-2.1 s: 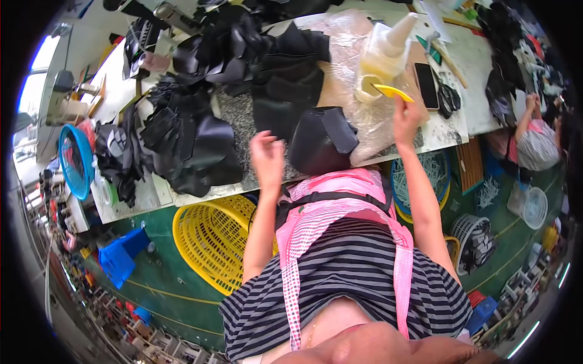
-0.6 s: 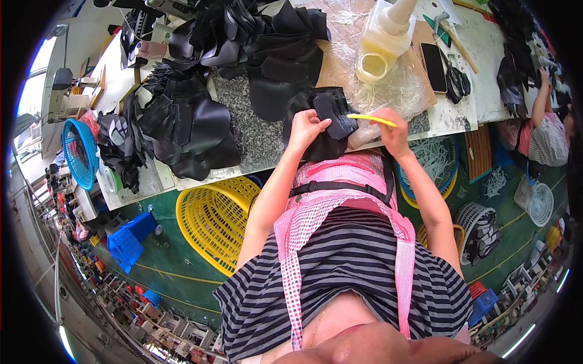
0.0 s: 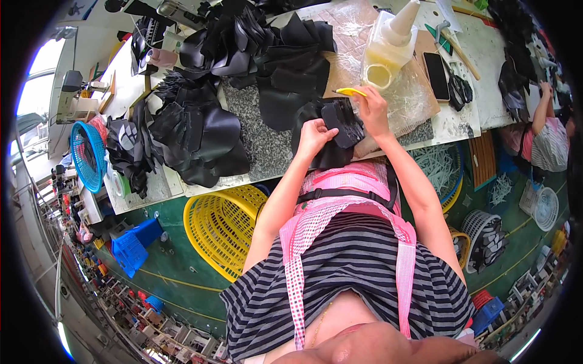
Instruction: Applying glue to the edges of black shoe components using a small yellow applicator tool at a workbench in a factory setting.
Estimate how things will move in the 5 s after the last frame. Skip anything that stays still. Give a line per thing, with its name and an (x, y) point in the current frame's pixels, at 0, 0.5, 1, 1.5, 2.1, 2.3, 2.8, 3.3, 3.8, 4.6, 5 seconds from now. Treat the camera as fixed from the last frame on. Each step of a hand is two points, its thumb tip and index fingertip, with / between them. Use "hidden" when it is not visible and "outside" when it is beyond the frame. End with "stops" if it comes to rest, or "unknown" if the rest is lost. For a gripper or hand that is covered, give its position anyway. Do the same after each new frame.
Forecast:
yellow glue applicator: (352, 92) (383, 148) (403, 146) (411, 138) (393, 80) (398, 80) (353, 104) (365, 124) (399, 126) (392, 75) (394, 74)
thin bunch of black shoe uppers: (329, 133) (329, 131) (326, 133) (276, 139) (213, 129) (213, 129) (213, 129) (213, 129) (213, 129) hidden hidden
thin bunch of black shoe uppers: hidden hidden hidden (334, 129) (334, 129) (335, 131) (327, 134) (326, 133) (318, 139) (212, 129) (212, 129)
left hand: (336, 131)/(330, 133) (330, 141)/(329, 133) (324, 123)/(326, 104) (249, 144)/(245, 135) (335, 128)/(313, 99) (330, 127)/(319, 107) (319, 125)/(314, 120) (319, 125)/(312, 120) (300, 134)/(298, 130) (287, 84)/(282, 83) (277, 87)/(278, 88)
right hand: (358, 96)/(355, 92) (387, 149)/(383, 146) (406, 148)/(404, 148) (415, 140)/(411, 141) (401, 82)/(399, 83) (402, 82)/(400, 83) (359, 106)/(356, 101) (373, 122)/(370, 119) (404, 128)/(402, 129) (401, 83)/(408, 93) (295, 65)/(295, 42)

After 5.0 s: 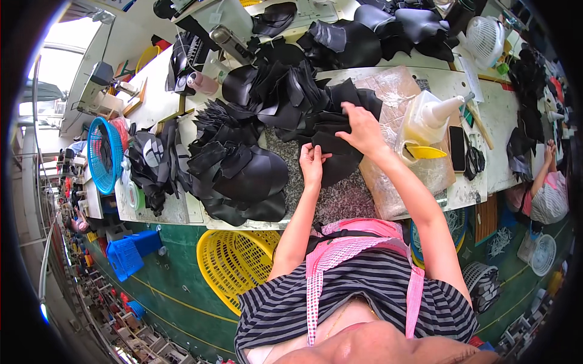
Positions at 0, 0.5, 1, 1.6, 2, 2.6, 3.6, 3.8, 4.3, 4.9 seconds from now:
yellow glue applicator: (425, 152) (425, 152) (425, 152) (425, 152) (425, 152) (428, 163) (400, 197) (397, 202) (406, 161) (406, 181)
stack of black shoe uppers: (335, 147) (345, 184) (352, 187) (336, 198) (350, 187) (348, 183) stops
small bunch of black leather pieces: (357, 96) (357, 96) (355, 92) (367, 182) hidden hidden hidden hidden hidden hidden
bunch of black uppers with strips: hidden hidden hidden hidden hidden hidden (365, 181) (364, 178) (321, 199) (267, 185)
left hand: (318, 145)/(317, 145) (352, 179)/(345, 175) (352, 175)/(322, 148) (307, 191)/(312, 181) (333, 174)/(331, 157) (365, 185)/(345, 170) (361, 169)/(360, 176) (360, 167)/(360, 174) (305, 195)/(301, 203) (335, 182)/(321, 169)
right hand: (340, 130)/(344, 108) (369, 162)/(382, 140) (358, 114)/(357, 104) (412, 188)/(409, 183) (432, 159)/(433, 156) (427, 164)/(424, 162) (402, 200)/(398, 194) (397, 201)/(394, 199) (409, 161)/(407, 160) (406, 181)/(406, 180)

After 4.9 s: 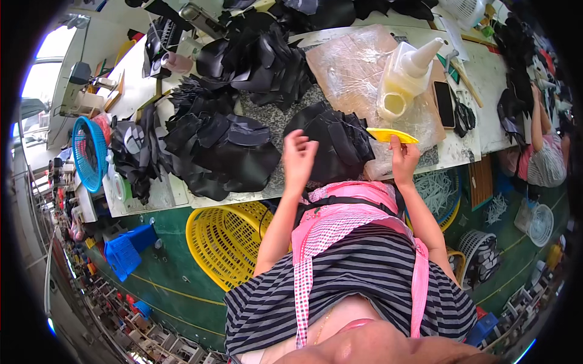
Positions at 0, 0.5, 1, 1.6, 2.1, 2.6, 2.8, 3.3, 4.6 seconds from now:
yellow glue applicator: (392, 136) (409, 118) (357, 147) (361, 156) (371, 159) (359, 139) (356, 110) (406, 127) (364, 158)
bunch of black uppers with strips: hidden (347, 143) (343, 141) (341, 141) (343, 140) (343, 141) (342, 142) (243, 172) (250, 159)
left hand: (316, 143)/(300, 131) (344, 141)/(340, 138) (340, 136)/(329, 142) (340, 132)/(333, 142) (342, 132)/(336, 142) (343, 132)/(337, 143) (342, 135)/(334, 144) (226, 194)/(222, 185) (342, 142)/(334, 132)
right hand: (392, 136)/(392, 136) (413, 119)/(410, 122) (366, 149)/(359, 144) (367, 160)/(363, 155) (376, 167)/(372, 160) (365, 140)/(366, 140) (360, 114)/(362, 116) (410, 127)/(407, 130) (372, 161)/(368, 157)

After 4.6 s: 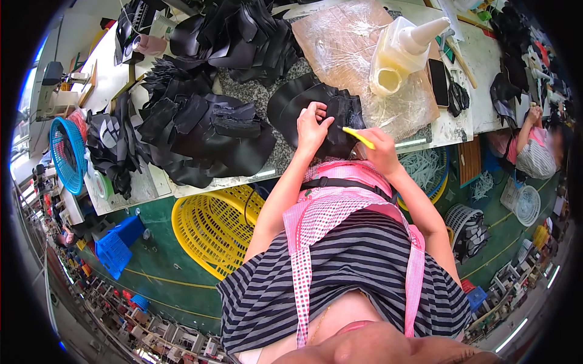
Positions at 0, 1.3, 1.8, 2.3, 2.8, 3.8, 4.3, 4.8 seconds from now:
yellow glue applicator: (359, 137) (402, 103) (410, 107) (411, 107) (426, 117) (410, 104) (354, 97) (362, 149)
bunch of black uppers with strips: (232, 136) (232, 136) (250, 153) (231, 176) (131, 118) hidden hidden hidden
left hand: (332, 119)/(324, 109) (233, 153)/(202, 155) (246, 154)/(241, 150) (232, 169)/(229, 162) (131, 124)/(126, 119) (329, 113)/(317, 100) (333, 117)/(327, 122) (332, 115)/(328, 121)
right hand: (365, 141)/(361, 136) (405, 104)/(401, 106) (414, 108)/(408, 111) (415, 107)/(410, 113) (430, 118)/(425, 122) (413, 102)/(408, 108) (361, 100)/(356, 94) (369, 145)/(362, 142)

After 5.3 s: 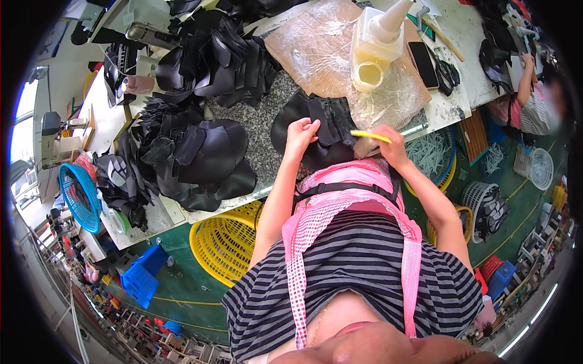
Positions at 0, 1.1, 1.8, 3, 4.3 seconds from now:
yellow glue applicator: (370, 136) (365, 100) (372, 114) (405, 99) (357, 78)
stack of black shoe uppers: (316, 130) (316, 129) (321, 129) (157, 172) hidden
left hand: (319, 119)/(316, 128) (311, 122)/(308, 130) (310, 124)/(313, 125) (146, 167)/(141, 161) (193, 89)/(171, 68)
right hand: (378, 133)/(373, 129) (366, 102)/(363, 100) (369, 115)/(368, 112) (414, 92)/(409, 95) (391, 98)/(402, 113)

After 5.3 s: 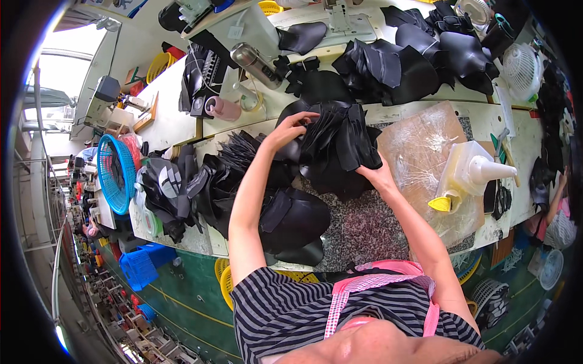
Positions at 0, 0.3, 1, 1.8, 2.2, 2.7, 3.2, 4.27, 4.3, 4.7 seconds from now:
yellow glue applicator: (440, 204) (440, 204) (440, 204) (440, 204) (440, 204) (440, 204) (440, 204) (417, 226) (417, 221) (433, 248)
thick stack of black shoe uppers: (335, 146) (344, 151) (351, 163) (380, 226) (387, 235) (380, 232) (387, 232) stops
left hand: (303, 133)/(319, 119) (323, 138)/(329, 125) (378, 188)/(333, 174) (387, 253)/(392, 240) (388, 238)/(364, 225) (384, 236)/(379, 226) (399, 237)/(395, 228) (393, 233)/(394, 226) stops
right hand: (355, 166)/(362, 150) (366, 165)/(365, 152) (382, 166)/(389, 154) (397, 240)/(399, 227) (437, 214)/(449, 209) (399, 225)/(411, 210) (404, 221)/(405, 207) (425, 218)/(423, 218) (420, 217)/(418, 215) (433, 243)/(431, 240)

